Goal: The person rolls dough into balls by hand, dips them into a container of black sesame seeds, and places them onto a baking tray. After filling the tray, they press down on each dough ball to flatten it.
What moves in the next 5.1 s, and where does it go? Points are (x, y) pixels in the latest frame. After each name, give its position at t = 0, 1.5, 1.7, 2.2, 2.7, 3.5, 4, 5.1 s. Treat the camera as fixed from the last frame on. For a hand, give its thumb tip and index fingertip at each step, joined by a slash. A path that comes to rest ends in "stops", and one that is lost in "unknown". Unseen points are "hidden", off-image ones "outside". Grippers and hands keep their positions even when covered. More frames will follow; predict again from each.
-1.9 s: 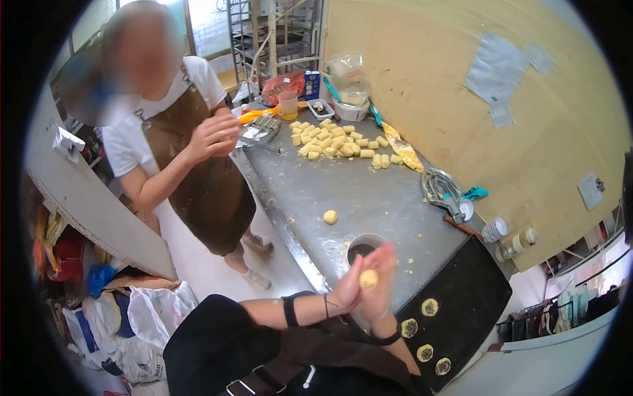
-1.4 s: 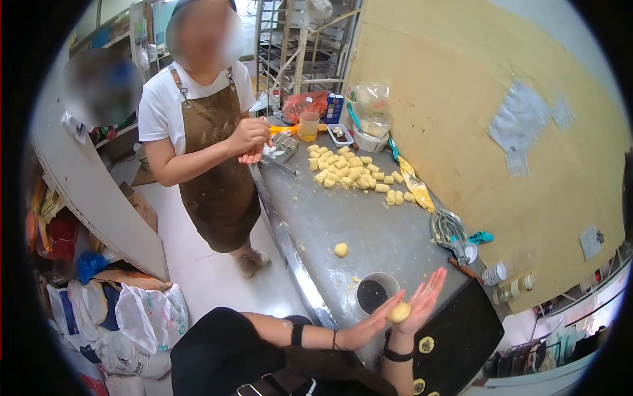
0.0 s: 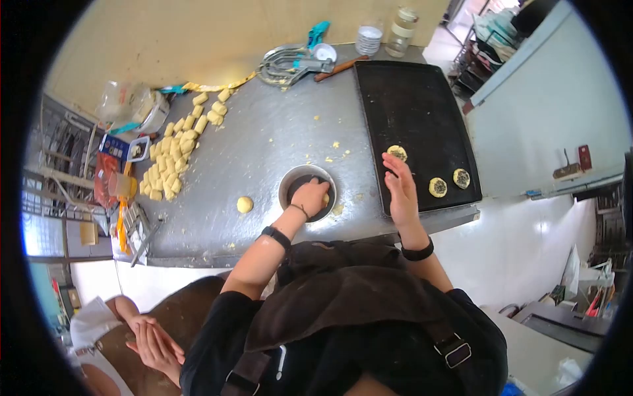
yellow dough ball: (324, 199) hidden hidden (424, 153) (426, 153) hidden hidden hidden
yellow dough ball: (244, 204) (244, 204) (244, 204) (244, 204) (244, 204) (286, 186) hidden (309, 194)
left hand: (325, 202)/(326, 190) (337, 227)/(334, 221) (335, 231)/(333, 225) (306, 234)/(306, 228) (250, 220)/(234, 216) (291, 193)/(285, 182) (317, 204)/(318, 192) (299, 199)/(298, 191)
right hand: (388, 176)/(386, 157) (412, 143)/(415, 125) (409, 146)/(412, 129) (424, 150)/(431, 142) (427, 154)/(435, 147) (343, 190)/(346, 172) (344, 189)/(347, 171) (309, 212)/(297, 191)

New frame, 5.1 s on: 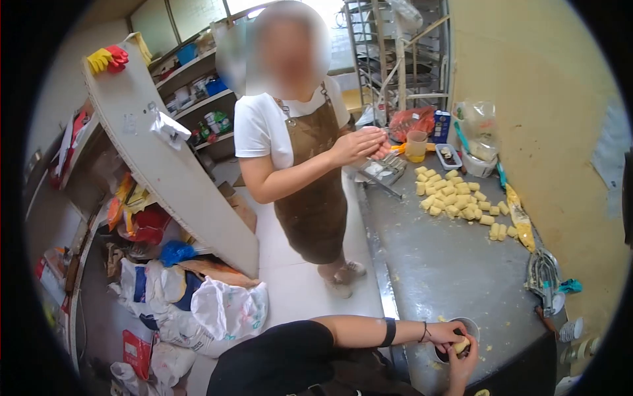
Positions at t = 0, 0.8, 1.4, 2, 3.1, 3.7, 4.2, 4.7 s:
yellow dough ball: (461, 345) (481, 372) outside hidden outside stops
left hand: (463, 340)/(464, 336) (450, 354)/(470, 335) (449, 356)/(469, 340) (450, 355)/(469, 342) (451, 357)/(470, 343) (472, 250)/(469, 234) (502, 242)/(504, 223) (518, 242)/(512, 244)
right hand: (451, 350)/(467, 337) (473, 374)/(488, 366) outside outside outside outside outside outside

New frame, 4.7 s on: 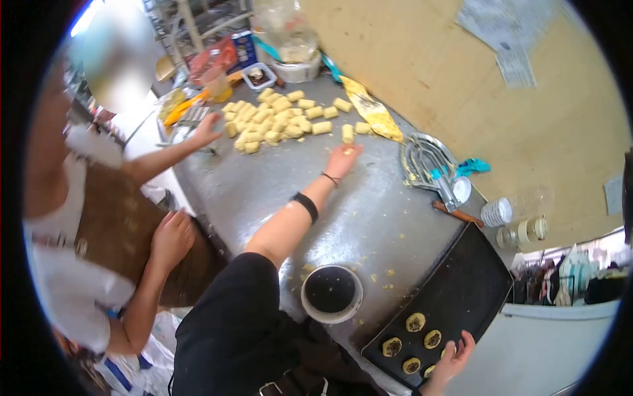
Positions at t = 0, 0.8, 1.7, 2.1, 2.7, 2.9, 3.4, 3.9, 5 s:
yellow dough piece: (348, 151) hidden outside outside (331, 394) (319, 382) (295, 367) (295, 336) (218, 337)
left hand: (362, 147)/(358, 150) (331, 332)/(342, 335) (333, 370)/(349, 336) (329, 395)/(356, 361) (318, 385)/(330, 347) (315, 356)/(335, 339) (296, 348)/(309, 351) (292, 341)/(294, 316) (212, 323)/(221, 278)
right hand: (453, 343)/(464, 333) (324, 354)/(325, 339) outside outside/(375, 364) outside/(342, 368) outside/(317, 370) (295, 371)/(292, 340) (321, 337)/(293, 309) (226, 372)/(222, 330)

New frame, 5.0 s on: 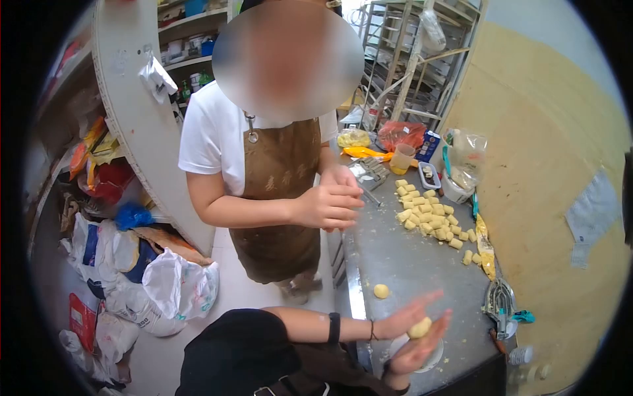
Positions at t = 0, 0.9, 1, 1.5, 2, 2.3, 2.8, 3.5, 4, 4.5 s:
yellow dough piece: (419, 328) (405, 348) (415, 353) (400, 353) (392, 356) (394, 354) (419, 362) (421, 361) (422, 360) (423, 383)
left hand: (426, 316)/(438, 293) (413, 330)/(424, 309) (413, 351)/(427, 329) (407, 337)/(420, 326) (391, 352)/(398, 352) (395, 353)/(401, 351) (415, 369)/(429, 358) (415, 363)/(414, 360) (420, 360)/(424, 347) (414, 373)/(418, 367)
right hand: (429, 350)/(448, 318) (416, 370)/(433, 337) (442, 356)/(458, 326) (414, 365)/(430, 332) (423, 349)/(430, 331) (401, 357)/(409, 333) (436, 361)/(447, 356) (436, 360)/(447, 355) (416, 365)/(430, 350) (418, 387)/(432, 375)

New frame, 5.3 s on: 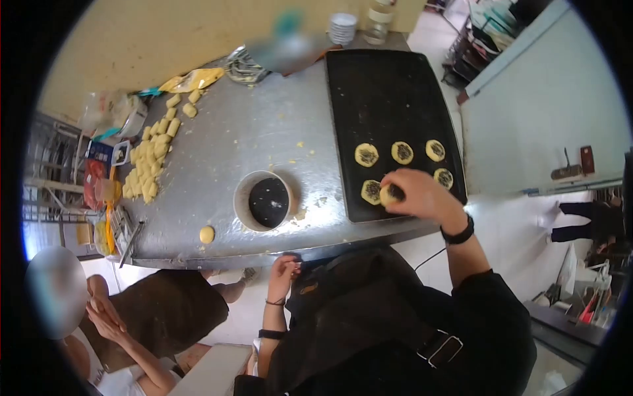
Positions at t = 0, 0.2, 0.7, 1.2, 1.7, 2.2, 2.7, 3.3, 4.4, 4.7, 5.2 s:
yellow dough piece: (392, 195) (403, 150) (356, 119) (359, 121) stops
yellow dough ball: (207, 235) (207, 235) (207, 235) (207, 235) (207, 235) (207, 235) (204, 235) (258, 206) (378, 133) (392, 117) (393, 119)
left hand: (295, 262)/(295, 257) (295, 260)/(297, 257) (304, 272)/(305, 269) (301, 283)/(304, 282) (296, 286)/(297, 282) (235, 260)/(227, 259) (200, 232)/(197, 227) (257, 217)/(253, 195) (319, 203)/(320, 193) (312, 218)/(314, 210) (325, 217)/(327, 213)
right hand: (392, 207)/(388, 186) (403, 159)/(402, 143) (354, 125)/(354, 107) (336, 110)/(337, 95) (360, 121)/(362, 104) (363, 122)/(365, 104) (338, 146)/(337, 116) (328, 193)/(332, 164) (379, 141)/(382, 124) (394, 123)/(395, 108) (375, 105)/(379, 89)

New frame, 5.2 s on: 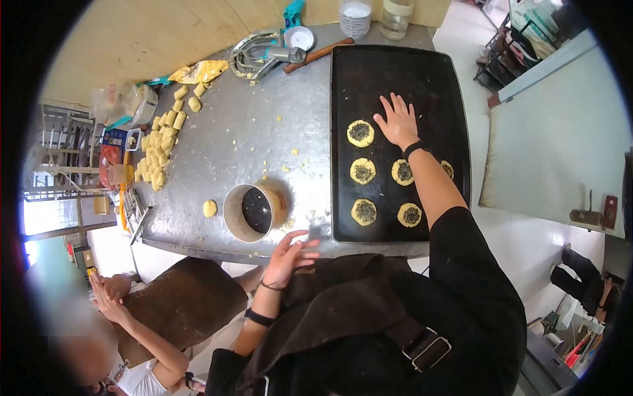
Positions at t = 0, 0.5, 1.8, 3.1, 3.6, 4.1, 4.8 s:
yellow dough ball: (400, 130) (402, 130) (379, 151) stops
yellow dough ball: (210, 208) (210, 208) (197, 229) (155, 281) (156, 291) (177, 283) (191, 276)
left hand: (298, 241)/(305, 234) (242, 236)/(250, 234) (178, 230)/(189, 224) (129, 271)/(121, 249) (132, 294)/(123, 257) (180, 298)/(153, 277) (176, 301)/(160, 268)
right hand: (378, 115)/(385, 97) (401, 130)/(414, 112) (181, 258)/(170, 225) (147, 303)/(133, 271) (147, 316)/(129, 275) (138, 285)/(128, 238) (163, 261)/(152, 219)

